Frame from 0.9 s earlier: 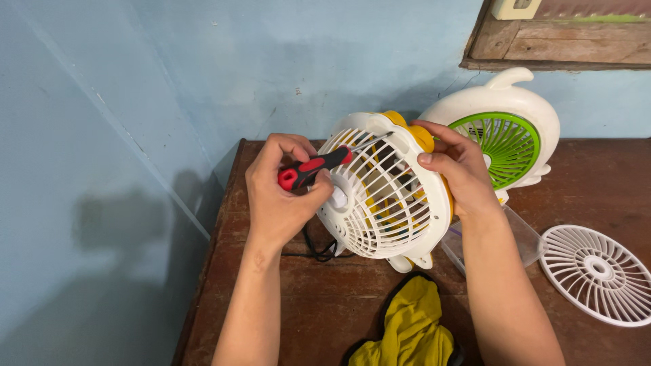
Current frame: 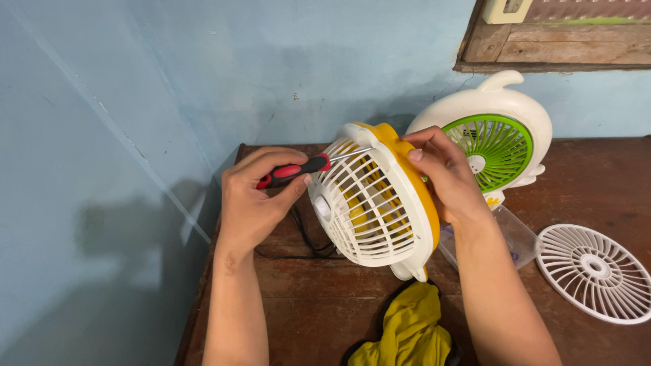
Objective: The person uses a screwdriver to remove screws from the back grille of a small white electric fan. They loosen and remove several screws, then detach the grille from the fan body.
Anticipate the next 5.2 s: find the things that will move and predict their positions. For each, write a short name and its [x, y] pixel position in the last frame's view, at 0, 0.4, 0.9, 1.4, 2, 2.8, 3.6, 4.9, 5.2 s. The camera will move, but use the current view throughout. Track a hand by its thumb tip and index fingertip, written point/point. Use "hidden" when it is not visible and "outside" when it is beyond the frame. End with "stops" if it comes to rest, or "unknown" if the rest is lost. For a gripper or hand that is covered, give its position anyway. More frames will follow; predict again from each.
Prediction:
left hand: [308, 177]/[304, 157] [310, 166]/[310, 155] [313, 175]/[308, 160] [315, 189]/[301, 167] [307, 182]/[290, 161] [306, 185]/[300, 165] [308, 174]/[302, 154] [305, 156]/[297, 151] [317, 176]/[298, 159]
right hand: [409, 154]/[405, 143] [395, 157]/[404, 142] [396, 163]/[392, 142] [395, 165]/[393, 145] [393, 167]/[391, 145] [395, 168]/[393, 146] [396, 170]/[397, 144] [410, 185]/[412, 153] [413, 184]/[410, 157]

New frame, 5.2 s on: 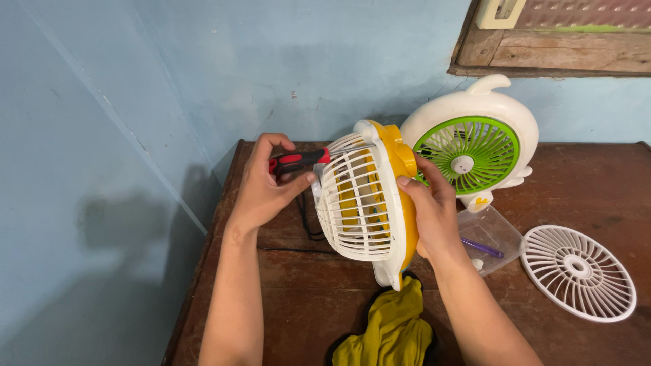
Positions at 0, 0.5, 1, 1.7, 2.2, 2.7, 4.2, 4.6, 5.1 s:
red and black screwdriver: [315, 158] [309, 151] [308, 145] [311, 159] [307, 156] [312, 159] [302, 155] [305, 156] [299, 169]
left hand: [311, 171]/[293, 155] [297, 146]/[287, 141] [289, 143]/[283, 136] [286, 149]/[290, 175] [294, 159]/[294, 149] [299, 165]/[290, 147] [285, 150]/[286, 149] [288, 150]/[283, 149] [291, 174]/[272, 167]
right hand: [403, 181]/[402, 155] [401, 182]/[401, 155] [393, 185]/[397, 153] [399, 184]/[399, 155] [397, 185]/[402, 152] [403, 181]/[404, 148] [403, 182]/[400, 151] [404, 182]/[399, 151] [404, 178]/[388, 150]

